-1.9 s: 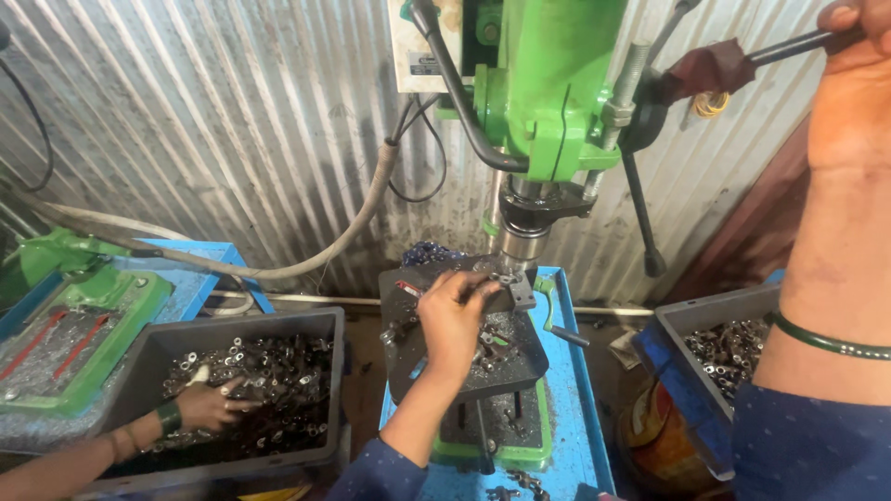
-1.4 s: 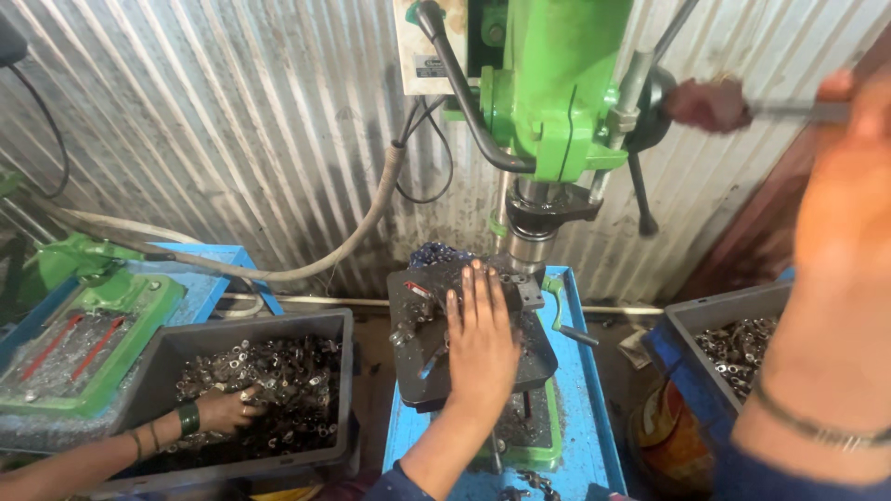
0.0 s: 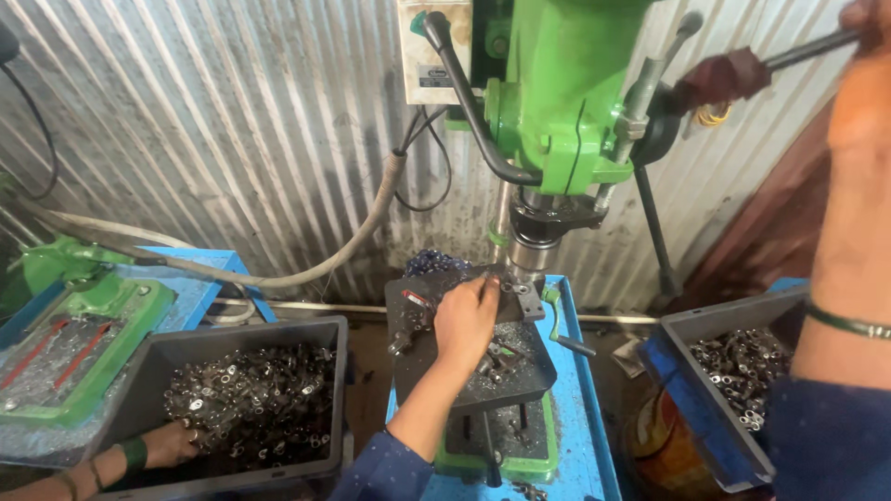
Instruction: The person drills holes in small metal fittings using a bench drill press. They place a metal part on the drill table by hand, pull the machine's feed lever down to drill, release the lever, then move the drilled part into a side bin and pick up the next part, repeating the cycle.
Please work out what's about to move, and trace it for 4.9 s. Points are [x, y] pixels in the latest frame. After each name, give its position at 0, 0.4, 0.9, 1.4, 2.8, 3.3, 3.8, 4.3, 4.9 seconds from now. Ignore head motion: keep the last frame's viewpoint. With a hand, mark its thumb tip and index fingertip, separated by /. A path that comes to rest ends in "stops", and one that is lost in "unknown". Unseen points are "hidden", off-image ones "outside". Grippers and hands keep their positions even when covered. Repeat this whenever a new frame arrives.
drill press feed lever with maroon rag: [727, 75] [727, 67] [723, 70] [703, 152] [724, 77] [727, 78] [724, 79] [716, 82] [663, 199]
small metal fitting: hidden hidden hidden hidden [417, 323] [401, 333] [474, 285] [501, 292] [499, 289]
left hand: [492, 277]/[488, 285] [494, 306]/[484, 294] [496, 306]/[486, 297] [511, 330]/[489, 281] [393, 287]/[357, 281] [411, 337]/[399, 324] [492, 294]/[484, 278] [501, 308]/[491, 288] [521, 347]/[483, 287]
right hand: [862, 35]/[821, 65] [835, 17]/[802, 50] [848, 30]/[815, 66] [851, 248]/[804, 267] [859, 24]/[827, 54] [840, 26]/[807, 53] [854, 43]/[818, 68] [876, 52]/[833, 74] [782, 355]/[743, 345]

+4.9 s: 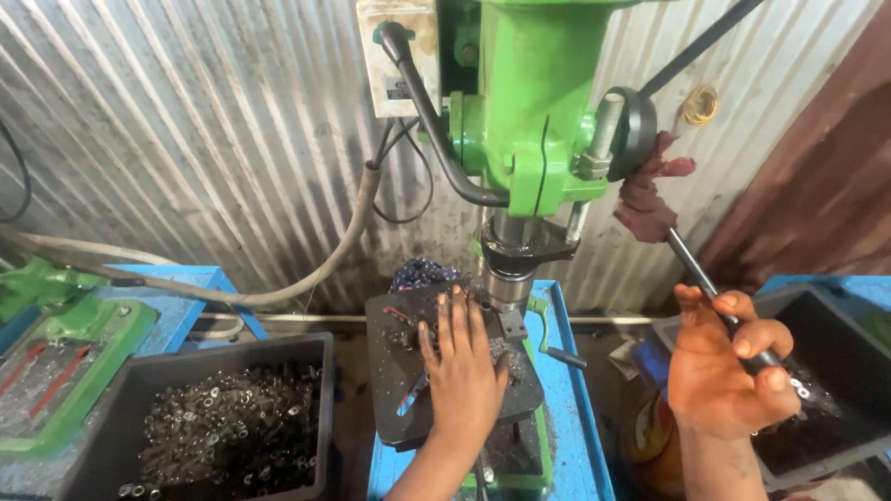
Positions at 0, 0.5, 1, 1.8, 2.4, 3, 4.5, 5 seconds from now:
drill press feed lever with maroon rag: [647, 206] [670, 176] [698, 102] [689, 139] [652, 210] [699, 111] [691, 116] [648, 202]
small metal fitting: [484, 305] [484, 305] [455, 307] [487, 302] [487, 302] hidden hidden hidden
left hand: [510, 360]/[468, 300] [441, 318]/[435, 307] [459, 307]/[454, 306] [503, 343]/[474, 295] [494, 353]/[472, 302] [430, 300]/[413, 280] [488, 318]/[474, 301] [506, 369]/[469, 301]
right hand: [776, 367]/[736, 357] [859, 309]/[802, 293] [873, 71]/[822, 98] [866, 195]/[811, 214] [758, 356]/[730, 366] outside/[866, 126] [884, 119]/[842, 147] [762, 354]/[736, 364]

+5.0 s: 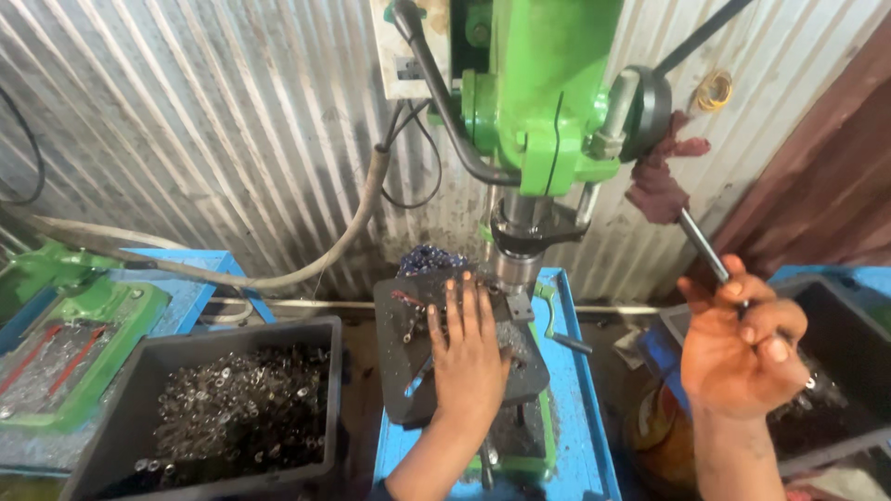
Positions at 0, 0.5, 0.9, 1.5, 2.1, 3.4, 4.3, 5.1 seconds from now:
drill press feed lever with maroon rag: [659, 188] [675, 171] [716, 65] [716, 71] [662, 196] [713, 87] [703, 92] [701, 107]
small metal fitting: hidden hidden hidden hidden hidden [419, 319] [488, 289] [494, 286]
left hand: [512, 354]/[477, 286] [449, 314]/[432, 286] [482, 274]/[479, 292] [486, 306]/[480, 289] [505, 345]/[477, 284] [425, 325]/[414, 305] [475, 303]/[477, 286] [498, 330]/[486, 285]
right hand: [770, 340]/[742, 350] [844, 321]/[802, 315] outside/[874, 36] outside/[872, 46] [779, 350]/[743, 356] outside/[874, 83] outside/[875, 101] outside/[883, 155]

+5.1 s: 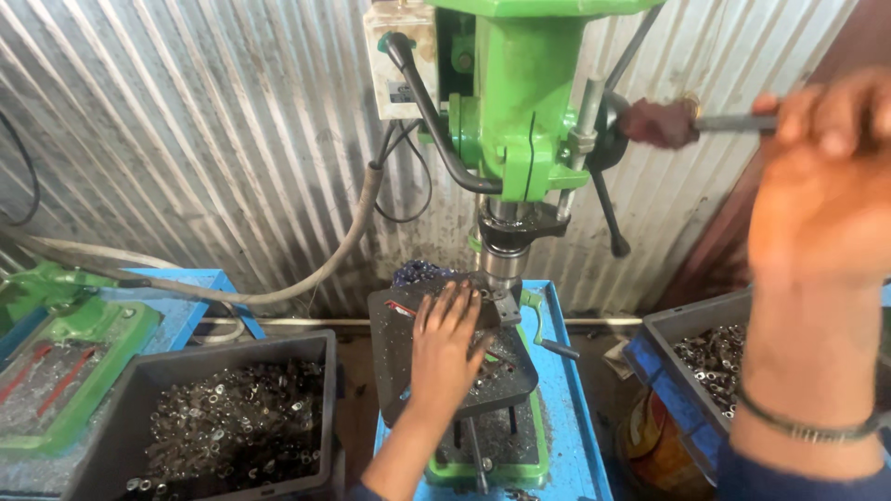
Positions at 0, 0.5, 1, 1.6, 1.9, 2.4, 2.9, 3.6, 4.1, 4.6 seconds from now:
drill press feed lever with maroon rag: [663, 124] [628, 205] [653, 160] [676, 67] [677, 68] [669, 72] [638, 202] [662, 150] [678, 104] [683, 104]
small metal fitting: [486, 294] [486, 294] [486, 294] [435, 302] [480, 302] [489, 296] [487, 299] [486, 294] hidden hidden
left hand: [488, 337]/[476, 294] [488, 349]/[474, 298] [447, 304]/[435, 289] [445, 301]/[448, 299] [467, 312]/[463, 300] [478, 313]/[471, 304] [496, 364]/[471, 300] [473, 323]/[471, 294] [393, 317]/[372, 298] [441, 317]/[429, 308]
right hand: [879, 141]/[818, 163] [742, 344]/[711, 350] [853, 266]/[810, 280] outside outside/[862, 2] outside/[854, 20] [753, 345]/[719, 355] [862, 217]/[804, 243] [856, 57]/[815, 103] [828, 53]/[789, 95]

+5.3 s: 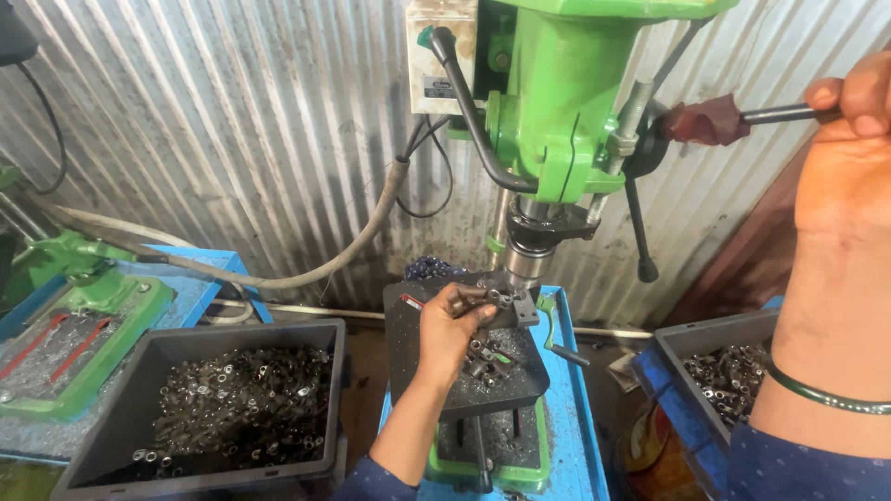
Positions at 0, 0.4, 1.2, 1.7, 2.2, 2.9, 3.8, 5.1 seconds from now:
drill press feed lever with maroon rag: [707, 121] [713, 120] [664, 208] [662, 212] [712, 115] [714, 107] [660, 216] [713, 115]
left hand: [493, 309]/[486, 296] [493, 315]/[486, 301] [507, 356]/[486, 293] [507, 359]/[484, 293] [489, 286]/[484, 296] [490, 314]/[483, 300] [494, 347]/[485, 295] [447, 359]/[434, 344]
right hand: outside/[844, 127] outside/[840, 121] [783, 356]/[748, 367] [769, 357]/[738, 364] outside outside/[871, 102] [759, 359]/[733, 365] [863, 90]/[831, 107]

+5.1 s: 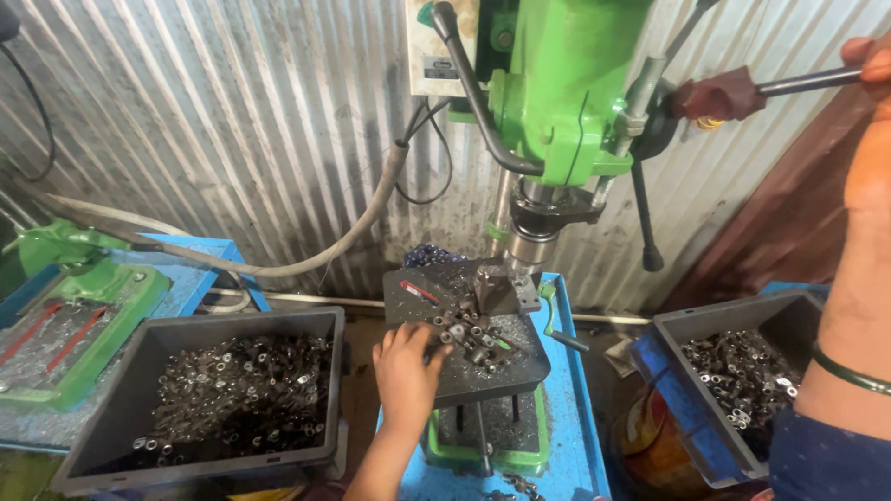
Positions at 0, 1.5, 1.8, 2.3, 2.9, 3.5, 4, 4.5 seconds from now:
drill press feed lever with maroon rag: [721, 96] [659, 195] [705, 121] [725, 75] [720, 77] [722, 76] [681, 180] [661, 198]
small metal fitting: [436, 342] [496, 283] [499, 283] [494, 283] [476, 287] [498, 286] stops
left hand: [447, 347]/[434, 332] [460, 312]/[434, 272] [482, 274]/[473, 280] [475, 285]/[474, 289] [479, 296]/[476, 286] [481, 297]/[481, 287] [502, 332]/[492, 285] [462, 328]/[462, 315]
right hand: [877, 69]/[843, 88] [758, 339]/[733, 335] outside/[847, 176] [888, 38]/[841, 72] [888, 46]/[838, 83] outside/[840, 85] [840, 308]/[778, 319] [771, 337]/[733, 355]

